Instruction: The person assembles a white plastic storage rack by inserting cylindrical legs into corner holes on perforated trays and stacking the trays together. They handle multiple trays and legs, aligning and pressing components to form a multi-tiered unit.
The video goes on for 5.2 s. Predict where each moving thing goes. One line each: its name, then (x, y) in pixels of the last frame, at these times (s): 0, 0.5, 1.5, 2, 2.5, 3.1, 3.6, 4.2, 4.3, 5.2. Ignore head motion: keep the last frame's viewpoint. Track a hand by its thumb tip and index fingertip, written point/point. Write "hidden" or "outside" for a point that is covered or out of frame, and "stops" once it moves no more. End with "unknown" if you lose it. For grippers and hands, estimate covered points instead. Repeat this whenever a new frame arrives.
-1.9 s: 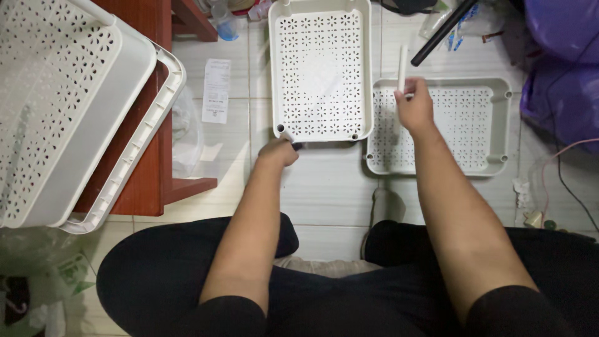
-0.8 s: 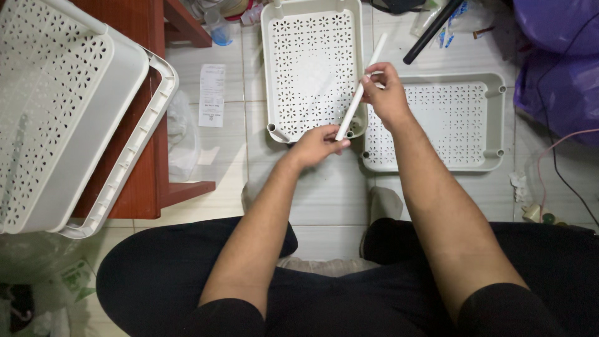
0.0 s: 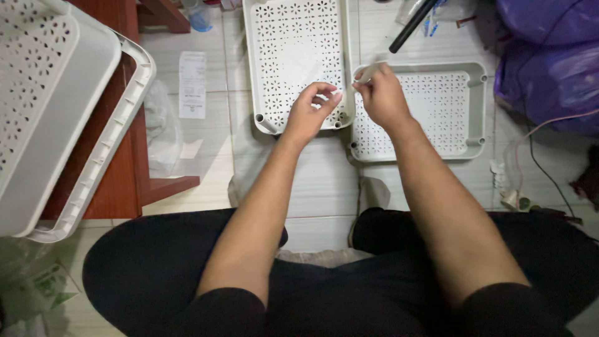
white cylindrical plastic leg: (359, 81) (360, 123) (353, 131) (354, 129) (353, 128) (360, 148) stops
white perforated tray with legs and wheels: (299, 60) (299, 60) (299, 60) (299, 60) (299, 60) (299, 60) (299, 60) (316, 103) (313, 109) (308, 273)
white perforated plastic tray: (421, 112) (421, 112) (421, 112) (421, 112) (421, 112) (421, 112) (428, 119) (451, 107) (457, 100) (463, 73)
left hand: (338, 99)/(333, 92) (334, 141)/(333, 123) (339, 132)/(343, 129) (338, 133)/(343, 130) (338, 132)/(342, 130) (331, 140)/(329, 132) (321, 150)/(331, 141) (333, 164)/(343, 157) (341, 166)/(350, 160) (228, 126)/(266, 72)
right hand: (357, 86)/(358, 77) (346, 133)/(353, 128) (341, 136)/(344, 132) (343, 134)/(346, 130) (343, 133)/(347, 130) (355, 147)/(364, 121) (360, 156)/(366, 146) (404, 135)/(406, 123) (422, 130)/(424, 119) (563, 258)/(535, 208)

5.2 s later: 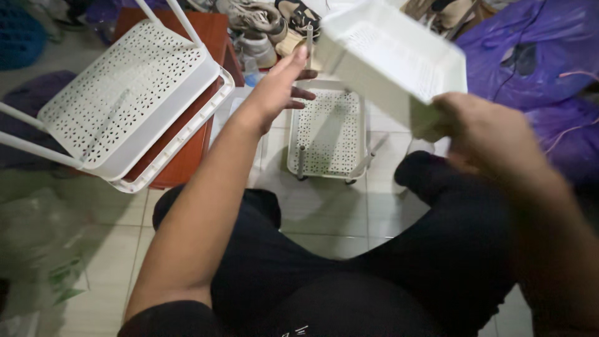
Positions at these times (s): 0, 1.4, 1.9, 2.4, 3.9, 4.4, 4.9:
white cylindrical plastic leg: (368, 157) (368, 157) (368, 157) (368, 157) (353, 146) (352, 147) (350, 153)
white perforated plastic tray: (391, 58) (336, 87) (341, 84) (338, 88) (328, 89) stops
left hand: (299, 55)/(309, 58) (279, 113)/(276, 92) (279, 104)/(285, 98) (278, 111)/(282, 106) (359, 148)/(354, 144) (358, 147)/(352, 143) (278, 100)/(266, 93)
right hand: (452, 137)/(435, 117) (390, 117)/(389, 98) (392, 113)/(391, 94) (385, 116)/(384, 96) (376, 120)/(379, 101) (373, 122)/(376, 104) (369, 126)/(396, 108)

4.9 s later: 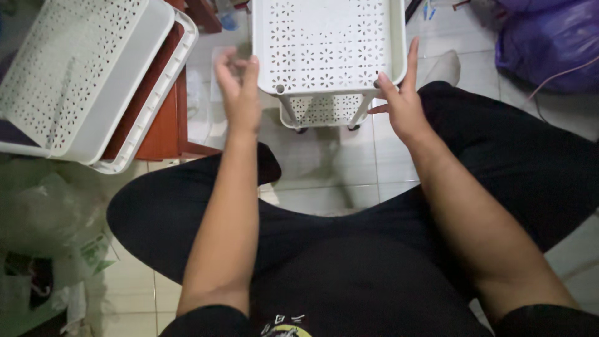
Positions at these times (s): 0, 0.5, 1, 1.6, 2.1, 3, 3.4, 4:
white perforated tray with legs and wheels: (323, 109) (323, 109) (323, 109) (323, 109) hidden hidden hidden (298, 92)
white perforated plastic tray: (328, 23) (332, 22) (333, 16) (335, 34) (330, 47) (343, 43) (337, 50) (307, 34)
left hand: (258, 57)/(244, 46) (280, 77)/(285, 80) (281, 80)/(285, 81) (288, 135)/(286, 136) (328, 137)/(331, 131) (285, 121)/(284, 111) (329, 161)/(332, 150) (297, 120)/(285, 112)
right hand: (384, 76)/(421, 45) (384, 77)/(393, 61) (385, 79)/(395, 61) (382, 100)/(381, 101) (362, 107)/(357, 98) (322, 150)/(310, 136) (367, 107)/(366, 91) (340, 138)/(329, 117)

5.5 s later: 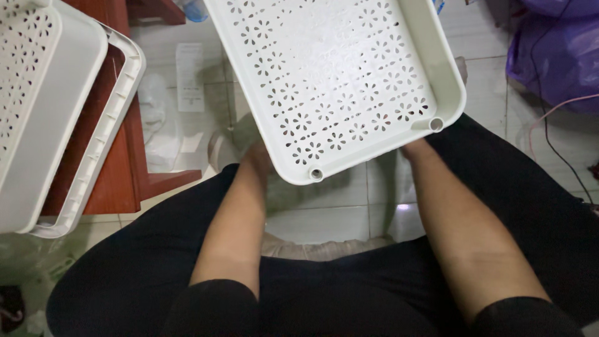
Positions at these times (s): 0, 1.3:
white perforated plastic tray: (328, 51) (338, 13)
left hand: (298, 139)/(299, 128) (207, 47)/(190, 12)
right hand: (378, 118)/(378, 109) (336, 158)/(336, 143)

